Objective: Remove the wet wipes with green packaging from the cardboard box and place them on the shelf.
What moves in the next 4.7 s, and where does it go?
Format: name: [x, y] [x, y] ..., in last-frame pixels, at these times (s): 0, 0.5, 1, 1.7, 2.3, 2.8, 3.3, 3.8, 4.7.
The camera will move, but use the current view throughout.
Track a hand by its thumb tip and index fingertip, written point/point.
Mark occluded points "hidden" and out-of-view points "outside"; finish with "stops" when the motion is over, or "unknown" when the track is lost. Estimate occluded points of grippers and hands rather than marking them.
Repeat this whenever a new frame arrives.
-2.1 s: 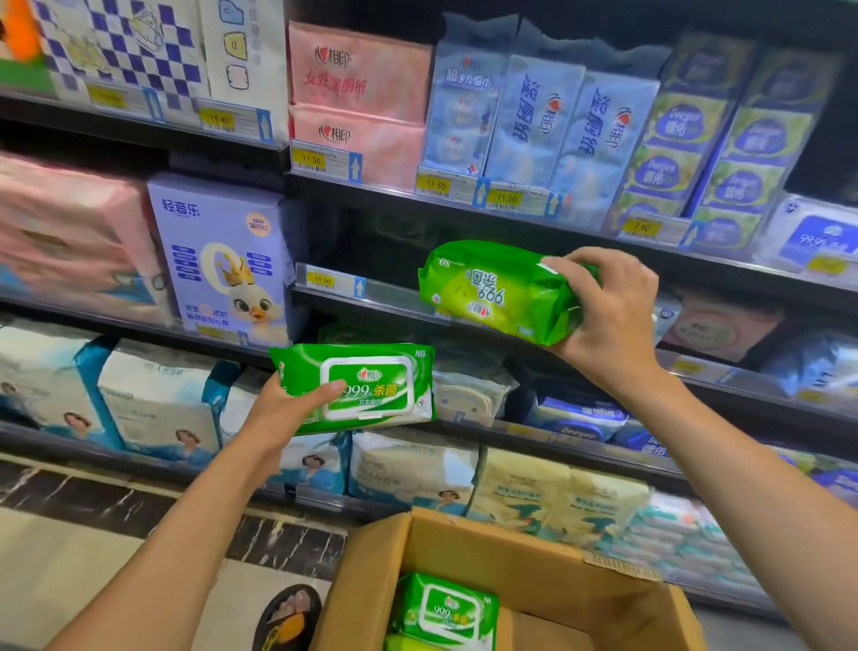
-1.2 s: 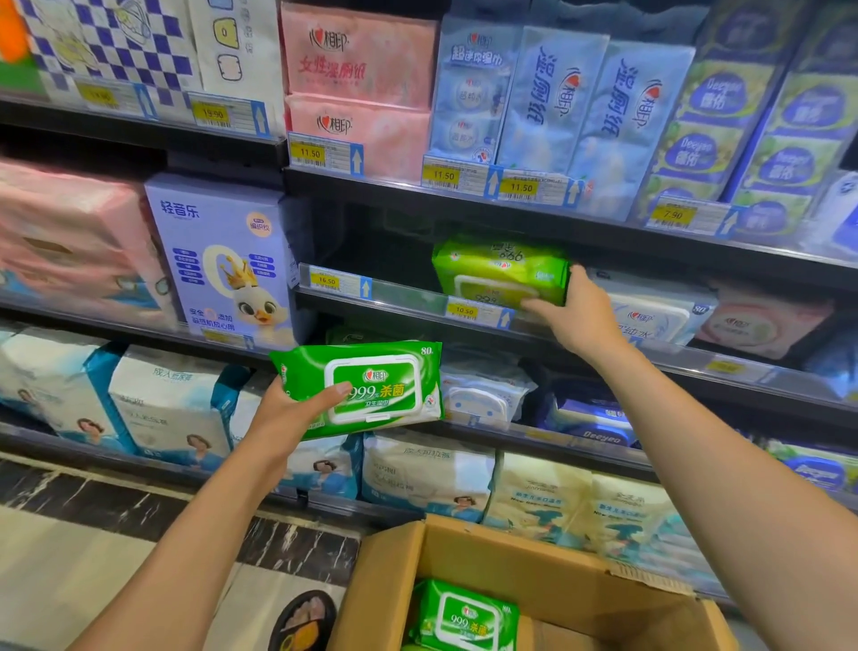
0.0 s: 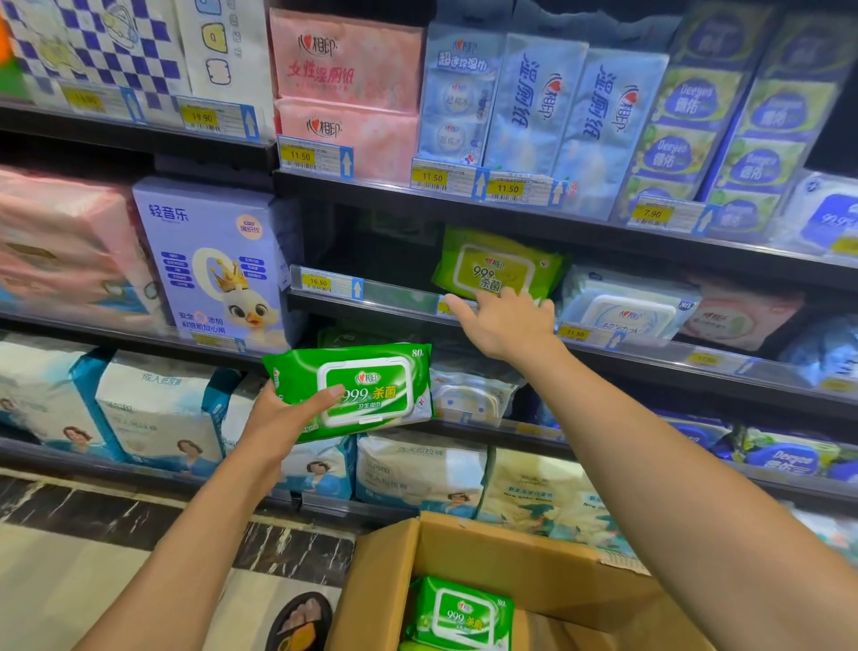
dark green wet wipes pack: [354, 388] [353, 388] [352, 387] [353, 389] [363, 369] [389, 292] [381, 249] [386, 261] [381, 252]
left hand: [340, 387]/[317, 368] [337, 386]/[318, 367] [337, 386]/[317, 366] [341, 391]/[321, 368] [348, 385]/[317, 350] [374, 335]/[313, 254] [336, 277]/[305, 235] [355, 265]/[328, 260] [356, 281]/[361, 260]
right hand: [452, 295]/[479, 295] [461, 288]/[490, 303] [469, 295]/[490, 289] [457, 280]/[483, 284] [453, 339]/[460, 326] [434, 336]/[435, 303] [424, 314]/[430, 282] [419, 280]/[442, 289] [367, 298]/[385, 270]

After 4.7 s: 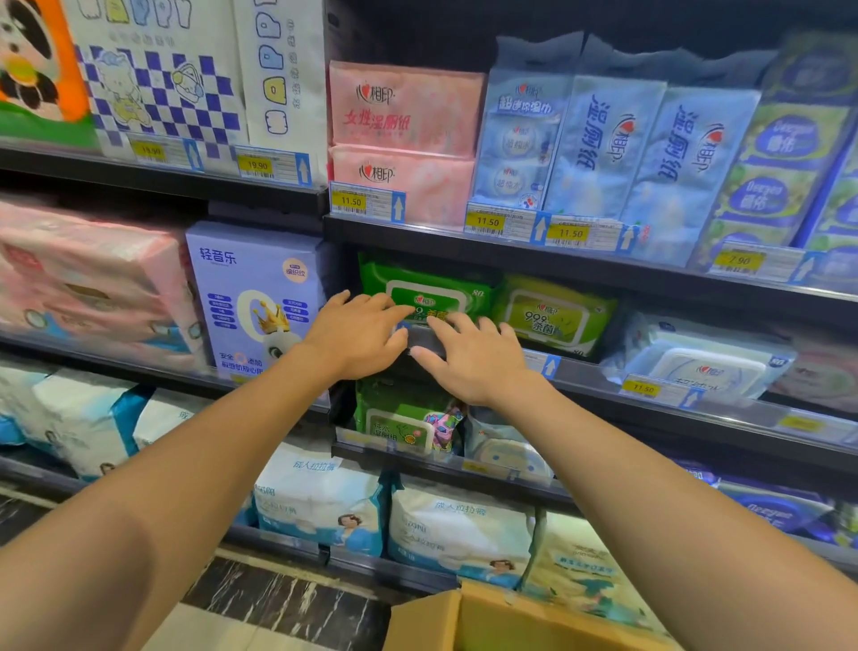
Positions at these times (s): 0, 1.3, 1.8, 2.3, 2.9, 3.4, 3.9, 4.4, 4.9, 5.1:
left hand: [402, 327]/[407, 304] [393, 305]/[382, 327] [407, 320]/[404, 308] [504, 593]/[521, 559] outside outside outside outside outside outside
right hand: [414, 346]/[431, 315] [402, 311]/[427, 310] [438, 335]/[447, 325] [566, 587]/[558, 564] outside outside outside outside outside outside

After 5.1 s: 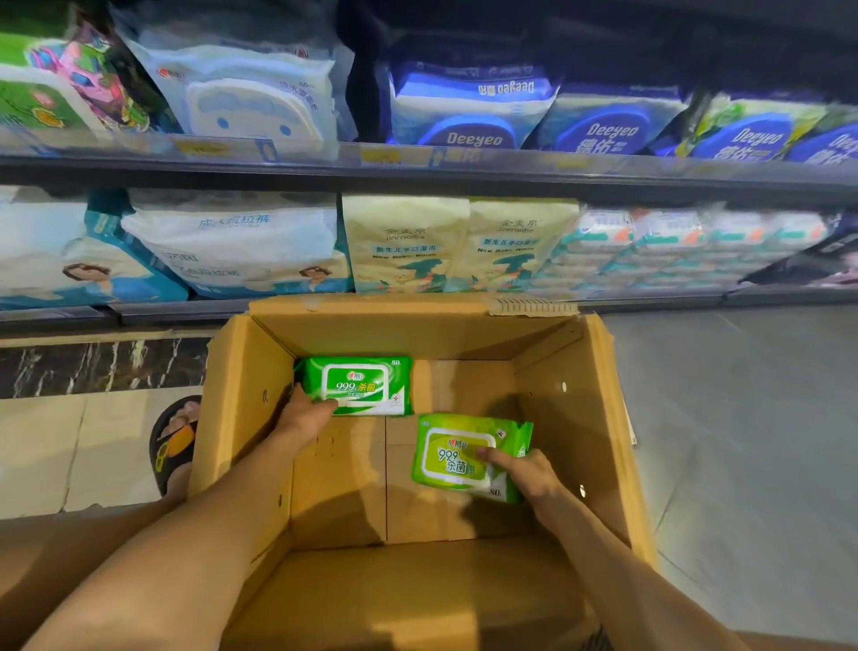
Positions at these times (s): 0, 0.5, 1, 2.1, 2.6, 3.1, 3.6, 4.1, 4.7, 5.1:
light green wet wipes pack: [469, 456] [472, 462] [474, 462] [491, 441] [524, 369] [438, 170] hidden outside outside outside
dark green wet wipes pack: [355, 385] [369, 403] [370, 405] [371, 384] [300, 316] outside outside outside outside outside
left hand: [337, 402]/[315, 386] [352, 412]/[322, 430] [360, 405]/[338, 428] [369, 382]/[345, 365] [255, 325]/[226, 283] unknown
right hand: [475, 456]/[482, 455] [481, 459]/[485, 468] [481, 461]/[484, 473] [488, 444]/[504, 439] [542, 382]/[547, 342] [501, 168]/[498, 145] unknown

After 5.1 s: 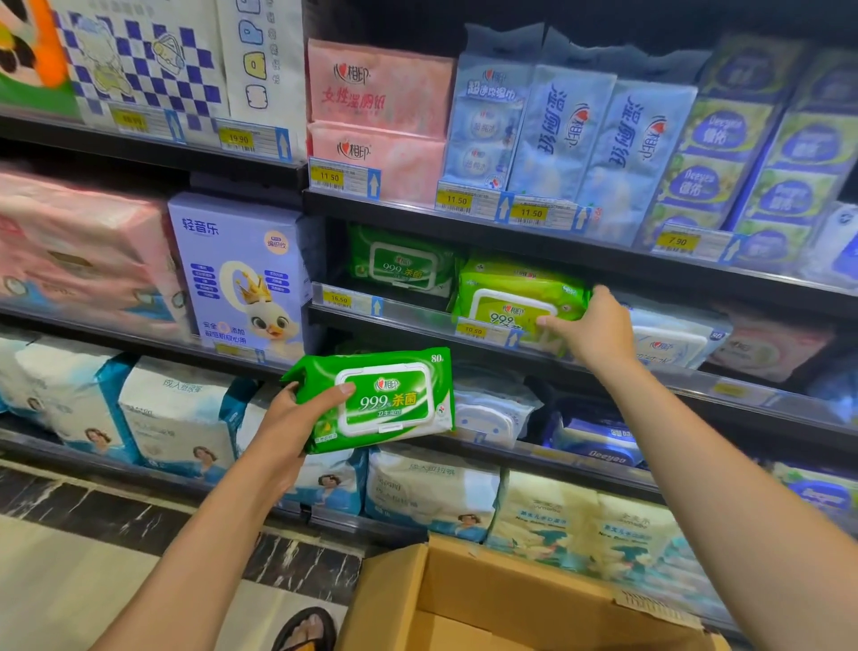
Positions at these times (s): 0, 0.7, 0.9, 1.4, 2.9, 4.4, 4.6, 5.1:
dark green wet wipes pack: [375, 397] [375, 402] [372, 404] [370, 403] [387, 259] [388, 271] [391, 269] [394, 264]
left hand: [359, 390]/[344, 378] [351, 393]/[344, 379] [349, 396]/[343, 383] [343, 394]/[336, 381] [337, 282]/[318, 224] [352, 283]/[357, 281] [353, 280]/[359, 279] [360, 277]/[361, 278]
right hand: [539, 318]/[579, 309] [463, 329]/[481, 304] [467, 335]/[484, 299] [470, 335]/[487, 296] [421, 304]/[446, 269] [379, 300]/[408, 283] [381, 297]/[410, 282] [387, 293]/[416, 281]

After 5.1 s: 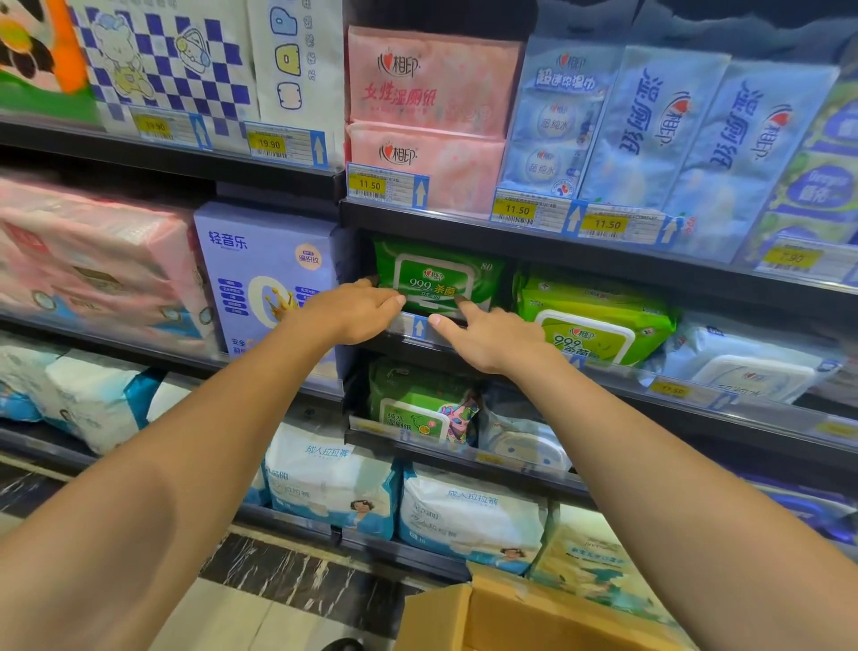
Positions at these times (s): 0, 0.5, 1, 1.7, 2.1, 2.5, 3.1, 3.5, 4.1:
light green wet wipes pack: [591, 322] [591, 322] [592, 323] [585, 316] [583, 317] [573, 321] stops
pale blue wet wipes pack with white lid: [748, 366] [748, 366] [748, 366] [748, 366] [748, 366] [748, 366] [748, 366] [739, 362] [729, 358]
left hand: [400, 295]/[399, 293] [511, 371]/[520, 334] [565, 370]/[559, 323] [551, 354]/[553, 312] [555, 358]/[553, 314] [633, 397]/[626, 354] [675, 419]/[680, 360] [674, 401]/[681, 352] [684, 407]/[695, 346]
right hand: [432, 314]/[460, 297] [575, 380]/[579, 351] [584, 378]/[593, 338] [583, 359]/[595, 325] [586, 359]/[598, 324] [707, 402]/[718, 369] [768, 401]/[816, 375] [774, 432]/[797, 391] [738, 408]/[746, 371]

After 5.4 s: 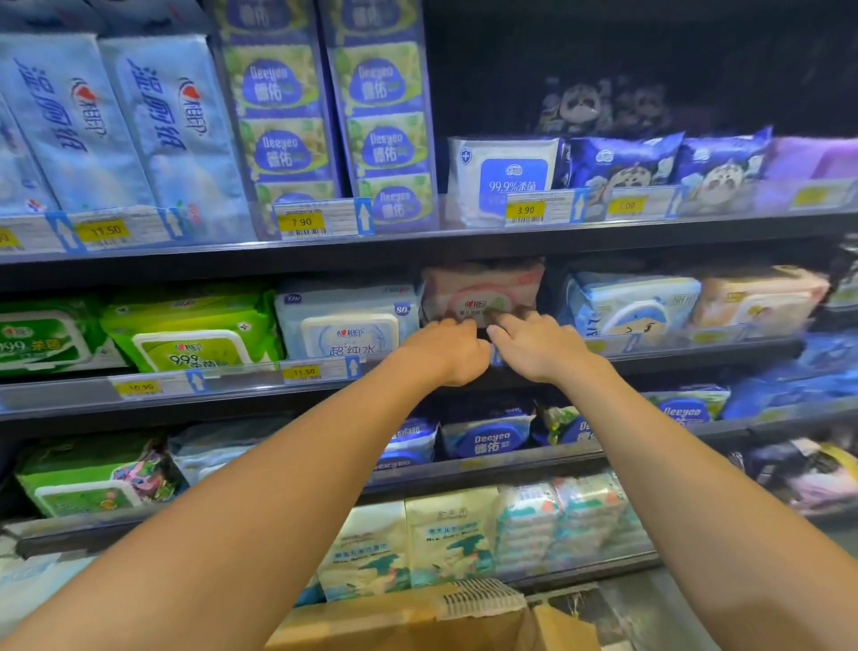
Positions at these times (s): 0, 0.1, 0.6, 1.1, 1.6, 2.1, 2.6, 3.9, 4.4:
left hand: [478, 341]/[465, 326] [485, 341]/[473, 321] [508, 364]/[472, 318] [574, 385]/[602, 322] [577, 371]/[598, 308] [581, 369]/[599, 308] [695, 370]/[716, 325] [724, 407]/[741, 363] [638, 474]/[638, 437]
right hand: [496, 325]/[502, 322] [497, 324]/[501, 320] [500, 326]/[502, 320] [637, 354]/[658, 327] [619, 343]/[635, 310] [625, 339]/[638, 308] [768, 350]/[772, 315] [733, 389]/[754, 341] [676, 464]/[677, 419]

